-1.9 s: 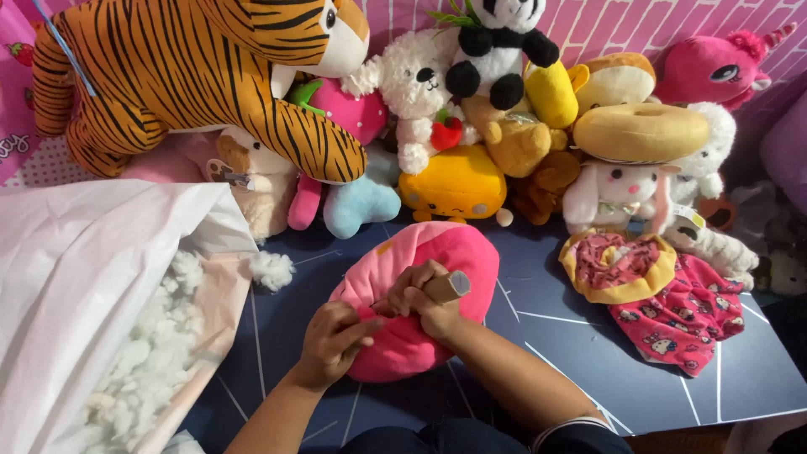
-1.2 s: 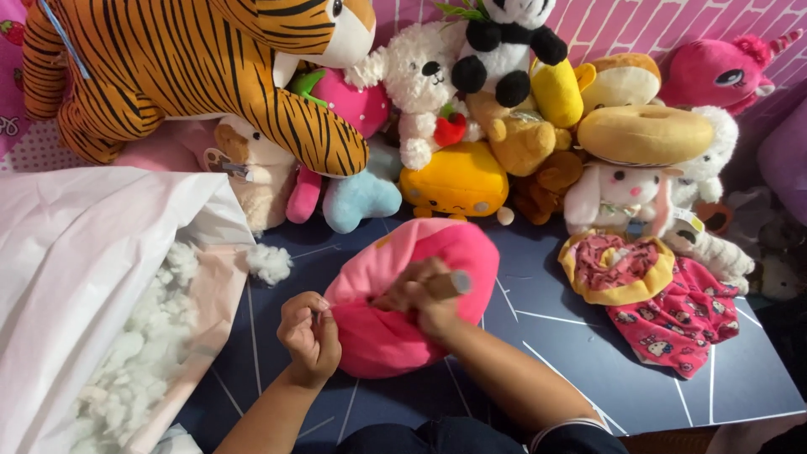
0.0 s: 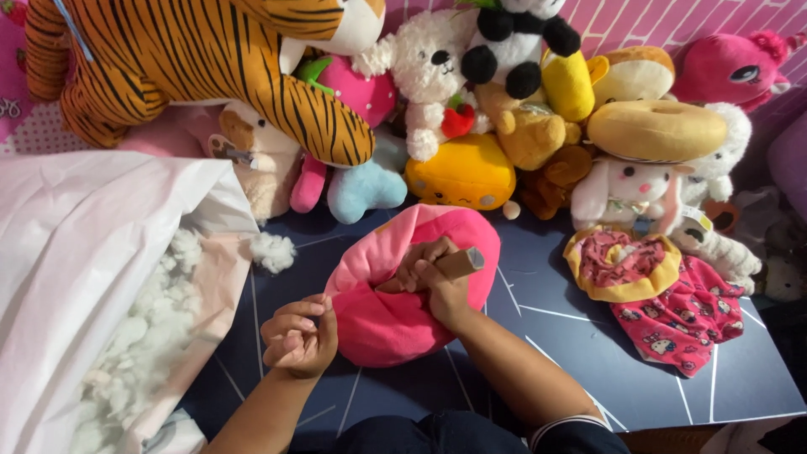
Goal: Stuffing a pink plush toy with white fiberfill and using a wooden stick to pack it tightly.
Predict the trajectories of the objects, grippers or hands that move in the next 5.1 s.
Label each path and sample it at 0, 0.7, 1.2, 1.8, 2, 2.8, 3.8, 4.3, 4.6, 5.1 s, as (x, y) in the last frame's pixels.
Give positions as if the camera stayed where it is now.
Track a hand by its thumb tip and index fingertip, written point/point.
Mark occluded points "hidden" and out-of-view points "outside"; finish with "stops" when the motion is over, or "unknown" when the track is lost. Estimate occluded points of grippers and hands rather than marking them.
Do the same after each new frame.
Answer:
pink Hello Kitty plush: (411, 285) (407, 280) (413, 278) (421, 275) (418, 267) (409, 274) (440, 297) (435, 295) (436, 296) (430, 299)
wooden stick: (441, 269) (421, 279) (435, 272) (558, 323) (421, 272) (458, 247) (606, 329) (477, 237) (522, 223) (417, 253)
left hand: (327, 305)/(293, 338) (324, 288)/(274, 287) (391, 346)/(344, 248) (372, 321)/(353, 258) (369, 308)/(360, 264) (360, 315)/(348, 319) (406, 345)/(405, 348) stops
right hand: (416, 262)/(429, 265) (388, 280)/(405, 281) (410, 265)/(424, 269) (582, 328)/(631, 331) (394, 267)/(406, 260) (441, 242)/(453, 241) (666, 365)/(694, 339) (446, 236)/(455, 241) (503, 229)/(493, 229) (387, 252)/(411, 247)

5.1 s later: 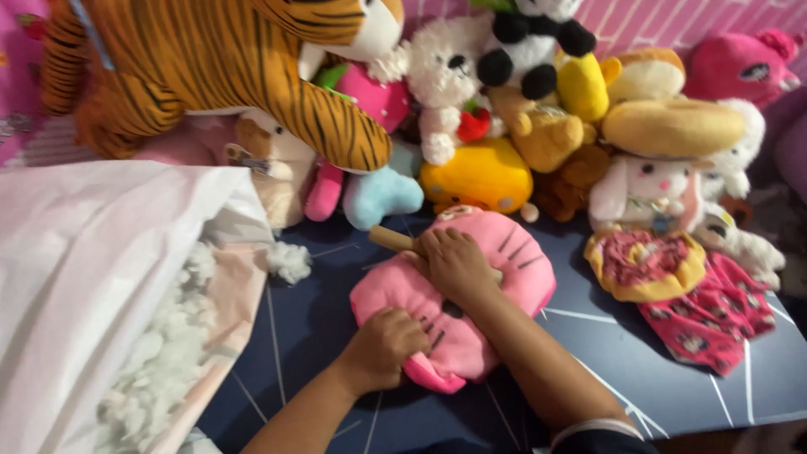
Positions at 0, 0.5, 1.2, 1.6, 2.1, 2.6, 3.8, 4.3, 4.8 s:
wooden stick: (435, 255) (520, 220) (470, 253) (496, 225) (442, 280) (482, 224) (489, 216) (454, 254) (483, 216)
left hand: (426, 348)/(425, 353) (417, 348)/(421, 358) (418, 358)/(425, 360) (420, 357)/(426, 365) (413, 369)/(424, 366) (410, 366)/(421, 366) stops
right hand: (405, 255)/(428, 250) (505, 221)/(523, 211) (443, 252)/(453, 235) (486, 228)/(490, 209) (419, 283)/(414, 258) (462, 225)/(474, 215) (471, 219)/(478, 209) (428, 253)/(433, 232) (473, 220)/(478, 198)

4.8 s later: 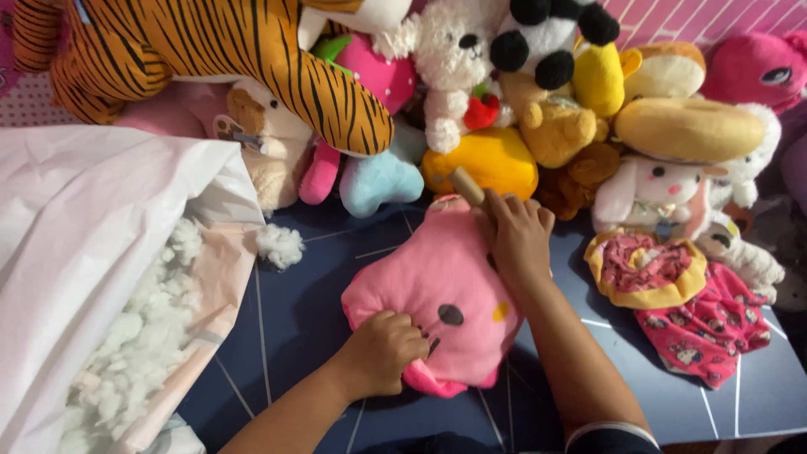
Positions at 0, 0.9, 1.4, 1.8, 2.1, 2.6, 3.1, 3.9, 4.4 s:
wooden stick: (488, 211) (476, 220) (436, 290) (459, 246) (492, 217) (423, 287) (488, 218) (459, 243) (491, 224)
left hand: (397, 360)/(408, 361) (392, 355)/(404, 355) (407, 363)/(423, 354) (390, 357)/(402, 356) stops
right hand: (477, 214)/(484, 192) (456, 219)/(467, 204) (429, 300)/(411, 255) (430, 240)/(437, 221) (478, 213)/(488, 197) (401, 287)/(392, 260) (465, 216)/(476, 202) (431, 237)/(438, 215) (478, 216)/(473, 193)

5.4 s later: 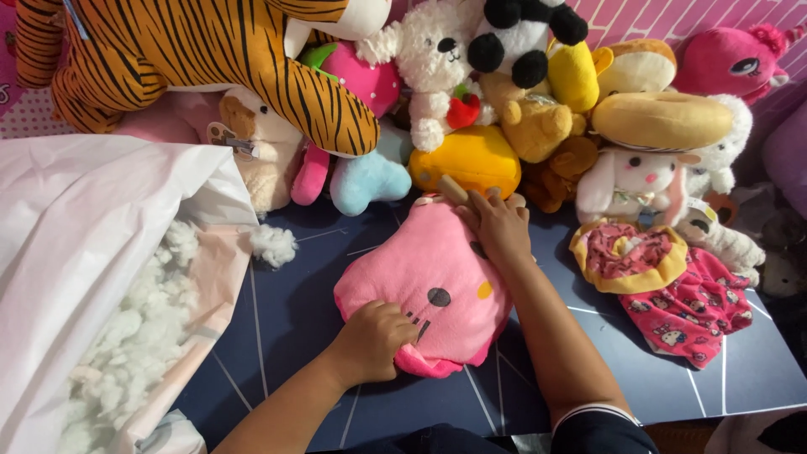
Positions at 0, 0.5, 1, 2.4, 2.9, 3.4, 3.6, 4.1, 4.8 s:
wooden stick: (480, 213) (415, 279) (470, 216) (487, 203) (429, 254) (481, 207) (460, 224) (448, 235) (412, 292)
right hand: (460, 209)/(469, 194) (389, 286)/(384, 256) (448, 213)/(458, 197) (475, 202)/(482, 184) (417, 257)/(399, 231) (465, 207)/(472, 192) (455, 230)/(446, 202) (424, 231)/(428, 209) (396, 292)/(381, 260)

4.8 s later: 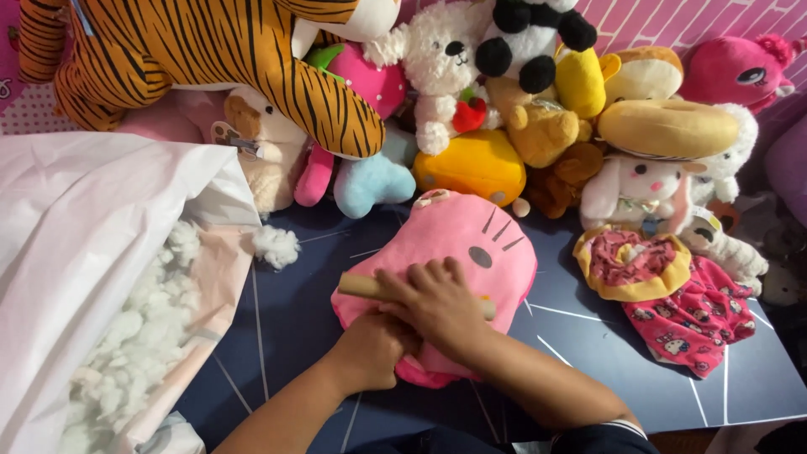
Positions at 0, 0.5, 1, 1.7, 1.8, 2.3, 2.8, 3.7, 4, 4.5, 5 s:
pink Hello Kitty plush: (435, 288) (433, 286) (435, 288) (432, 288) (432, 289) (434, 284) (429, 287) (430, 290) (435, 288) (435, 286) (409, 265)
wooden stick: (417, 296) (460, 230) (449, 238) (498, 209) (498, 203) (433, 257) (490, 213) (485, 220) (433, 261) (454, 239) (494, 235)
left hand: (403, 357)/(408, 355) (390, 356)/(400, 353) (391, 359)/(400, 357) (389, 355)/(397, 356) (389, 356)/(397, 357) (392, 354)/(400, 353) (397, 354)/(398, 352) (386, 357)/(393, 355) (395, 360)/(412, 354) (390, 356)/(397, 353) (345, 288)/(323, 243)
right hand: (401, 296)/(387, 263) (438, 225)/(445, 206) (461, 249)/(440, 216) (481, 203)/(486, 190) (486, 207)/(491, 186) (427, 269)/(406, 233) (468, 212)/(480, 196) (465, 214)/(470, 202) (442, 266)/(421, 232) (427, 235)/(431, 215) (462, 227)/(471, 214)

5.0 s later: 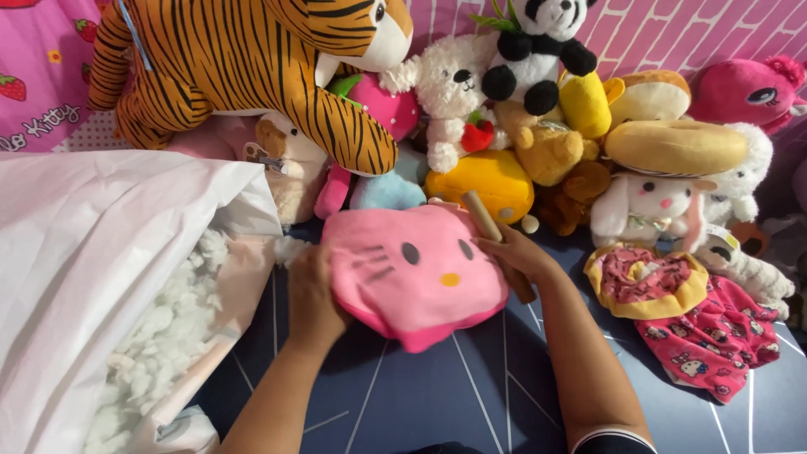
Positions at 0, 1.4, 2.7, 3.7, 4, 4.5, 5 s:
pink Hello Kitty plush: (416, 272) (422, 303) (415, 301) (415, 302) (411, 302) (393, 270) (439, 272)
wooden stick: (499, 247) (428, 305) (432, 266) (436, 269) (466, 242) (540, 213) (443, 260)
left hand: (355, 293)/(336, 249) (395, 368)/(415, 371) (371, 363)/(397, 368) (371, 357)/(396, 367) (390, 363)/(391, 360) (368, 285)/(359, 268) (391, 298)/(378, 303)
right hand: (468, 239)/(479, 227) (400, 304)/(384, 274) (410, 270)/(413, 244) (411, 265)/(415, 242) (447, 242)/(457, 224) (524, 230)/(535, 200) (423, 262)/(425, 232)

